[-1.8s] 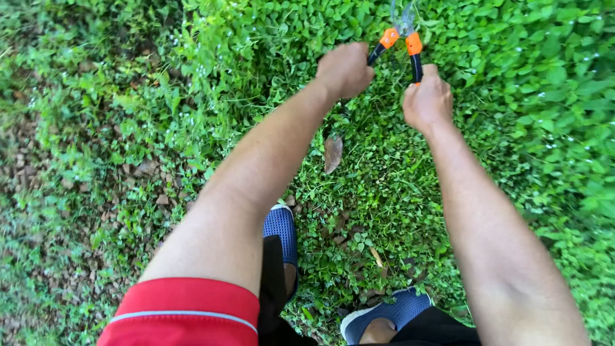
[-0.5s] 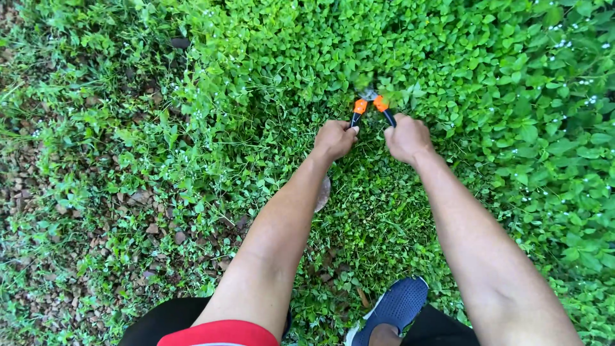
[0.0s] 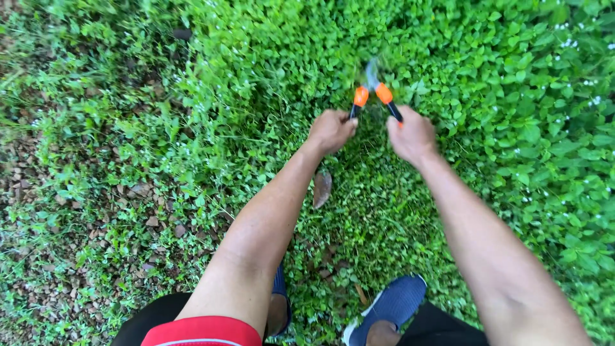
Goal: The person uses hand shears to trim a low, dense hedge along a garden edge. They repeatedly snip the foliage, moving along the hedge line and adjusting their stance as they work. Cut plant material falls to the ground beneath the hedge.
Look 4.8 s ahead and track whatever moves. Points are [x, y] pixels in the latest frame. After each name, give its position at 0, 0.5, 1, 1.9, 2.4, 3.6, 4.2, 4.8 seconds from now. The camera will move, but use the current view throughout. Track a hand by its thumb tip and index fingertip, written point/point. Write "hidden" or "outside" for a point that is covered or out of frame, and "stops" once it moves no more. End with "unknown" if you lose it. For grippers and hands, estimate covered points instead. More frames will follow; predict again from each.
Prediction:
orange and black garden shears: [372, 91] [359, 86] [361, 85] [349, 77] [331, 91] [313, 89] [320, 110] [307, 91]
left hand: [356, 128]/[357, 134] [346, 120]/[345, 120] [350, 124]/[350, 127] [342, 114]/[343, 115] [319, 126]/[317, 128] [312, 120]/[312, 122] [309, 145]/[309, 148] [315, 119]/[316, 122]
right hand: [387, 125]/[388, 120] [375, 121]/[377, 120] [382, 119]/[381, 111] [365, 108]/[362, 104] [358, 114]/[356, 117] [325, 124]/[326, 116] [354, 124]/[348, 118] [307, 129]/[316, 113]

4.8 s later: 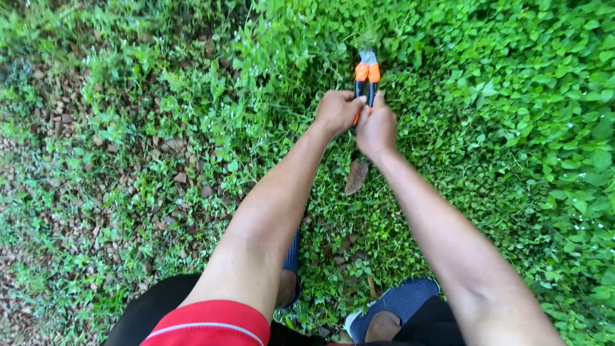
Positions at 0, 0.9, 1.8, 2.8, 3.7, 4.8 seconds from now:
orange and black garden shears: [367, 71] [355, 72] [302, 90] [274, 104] [272, 128] [288, 84]
left hand: [366, 104]/[365, 107] [352, 105]/[353, 101] [312, 117]/[315, 122] [291, 131]/[291, 128] [280, 157]/[282, 156] [304, 116]/[306, 117]
right hand: [361, 112]/[373, 97] [348, 114]/[348, 107] [310, 121]/[313, 121] [287, 129]/[283, 134] [298, 143]/[292, 137] [297, 114]/[299, 107]

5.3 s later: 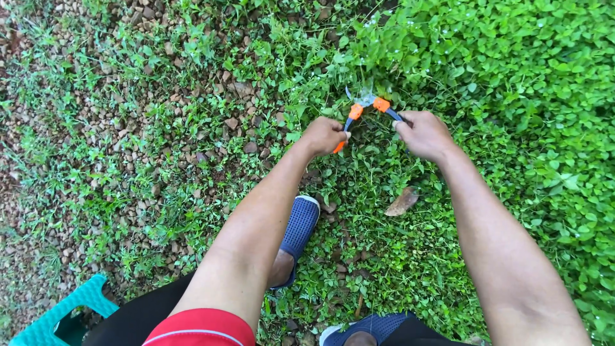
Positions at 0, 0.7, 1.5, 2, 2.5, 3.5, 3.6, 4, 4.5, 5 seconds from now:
orange and black garden shears: [368, 105] [358, 62] [370, 100] [376, 66] [388, 107] [408, 110] [414, 106] [408, 76] [416, 102] [419, 72]
left hand: [346, 140]/[347, 143] [341, 93]/[342, 95] [340, 122]/[334, 122] [366, 96]/[358, 100] [354, 129]/[353, 130] [372, 130]/[372, 129] [377, 123]/[376, 124] [399, 114]/[392, 112] [379, 128]/[380, 127] [409, 108]/[404, 113]
right hand: [398, 134]/[393, 127] [372, 94]/[367, 96] [379, 135]/[376, 139] [365, 95]/[358, 103] [397, 141]/[396, 137] [425, 150]/[417, 152] [430, 143]/[424, 144] [399, 106]/[388, 110] [439, 140]/[435, 128] [411, 105]/[416, 99]

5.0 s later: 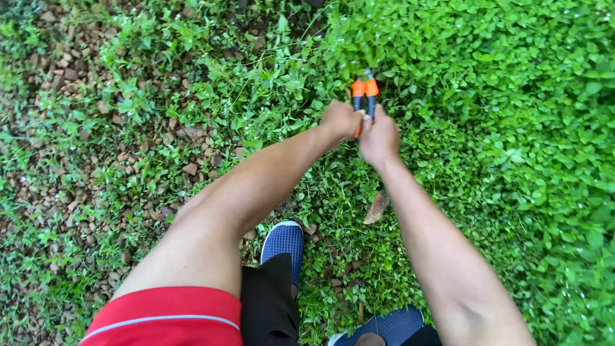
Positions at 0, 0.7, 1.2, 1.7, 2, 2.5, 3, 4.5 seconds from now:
orange and black garden shears: [364, 87] [368, 111] [340, 105] [338, 73] [326, 65] [356, 104] [347, 75] [411, 107]
left hand: [363, 121]/[360, 126] [353, 145]/[350, 144] [325, 136]/[323, 135] [318, 102]/[314, 108] [334, 98]/[328, 103] [328, 127]/[319, 140] [353, 103]/[348, 118] [379, 126]/[368, 138]
right hand: [364, 122]/[368, 113] [387, 139]/[387, 130] [361, 137]/[359, 123] [357, 106]/[358, 96] [327, 95]/[323, 94] [382, 136]/[377, 124] [354, 106]/[350, 93] [430, 141]/[424, 132]

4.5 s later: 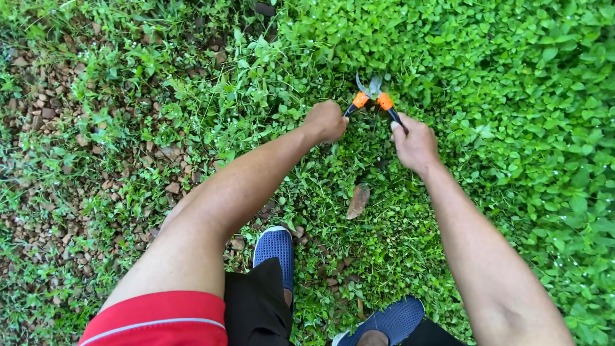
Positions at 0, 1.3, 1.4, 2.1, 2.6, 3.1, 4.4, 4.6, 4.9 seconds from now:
orange and black garden shears: [373, 98] [355, 73] [346, 78] [356, 59] [339, 78] [324, 64] [295, 68] [325, 71] [336, 51]
left hand: [346, 121]/[337, 135] [353, 108]/[348, 117] [352, 110]/[348, 123] [338, 90]/[331, 99] [336, 117]/[333, 128] [311, 97]/[304, 108] [307, 107]/[306, 116] [312, 111]/[310, 119] [317, 86]/[313, 91]
right hand: [395, 129]/[389, 121] [365, 102]/[364, 94] [352, 110]/[354, 102] [381, 90]/[378, 88] [360, 103]/[359, 94] [350, 93]/[345, 92] [315, 95]/[314, 82] [354, 100]/[352, 87] [370, 79]/[362, 75]

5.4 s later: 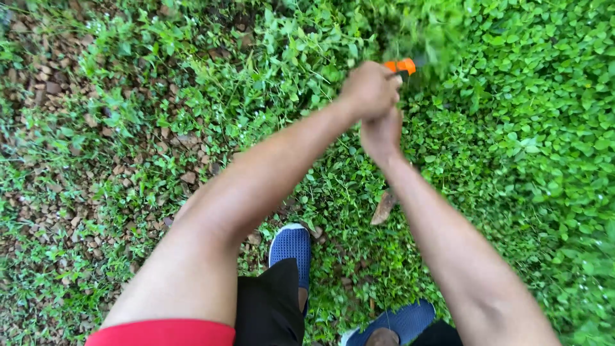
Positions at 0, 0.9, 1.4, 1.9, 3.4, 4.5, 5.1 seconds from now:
orange and black garden shears: [400, 68] [419, 121] [445, 96] [430, 103] [457, 94] [479, 146] [495, 141]
left hand: [399, 82]/[398, 100] [389, 142]/[383, 148] [405, 117]/[393, 124] [413, 141]/[403, 148] [426, 124]/[413, 132] [463, 176]/[443, 178] [457, 155]/[441, 155]
right hand: [377, 99]/[372, 104] [430, 162]/[428, 157] [456, 145]/[452, 140] [435, 148]/[431, 138] [462, 140]/[458, 125] [460, 178]/[455, 176] [494, 185]/[490, 179]

